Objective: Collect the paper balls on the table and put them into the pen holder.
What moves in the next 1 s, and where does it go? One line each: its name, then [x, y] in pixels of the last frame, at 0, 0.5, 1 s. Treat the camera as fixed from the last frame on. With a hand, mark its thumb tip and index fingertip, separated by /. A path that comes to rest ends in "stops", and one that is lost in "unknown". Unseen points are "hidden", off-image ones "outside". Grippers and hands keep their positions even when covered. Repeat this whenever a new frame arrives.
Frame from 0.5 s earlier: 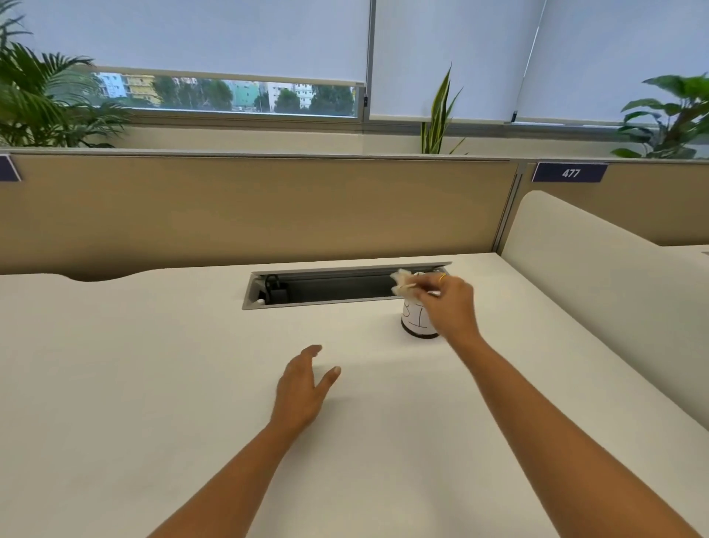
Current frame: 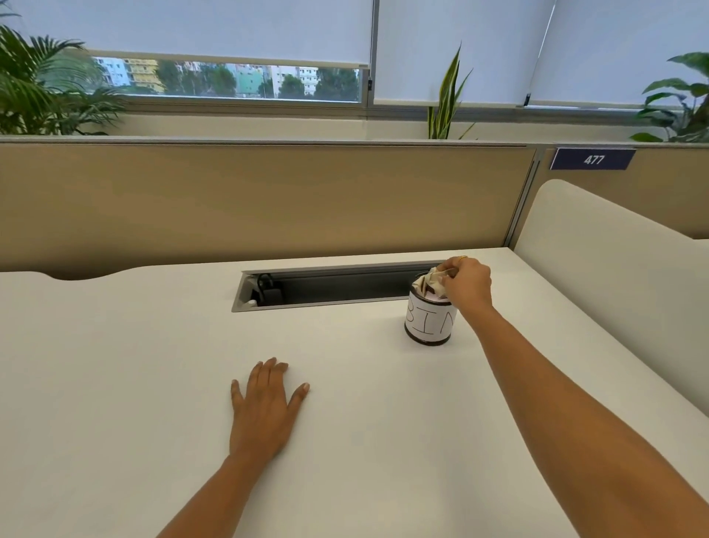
right hand: [449, 273]/[444, 265] [438, 280]/[442, 273] [433, 281]/[434, 280]

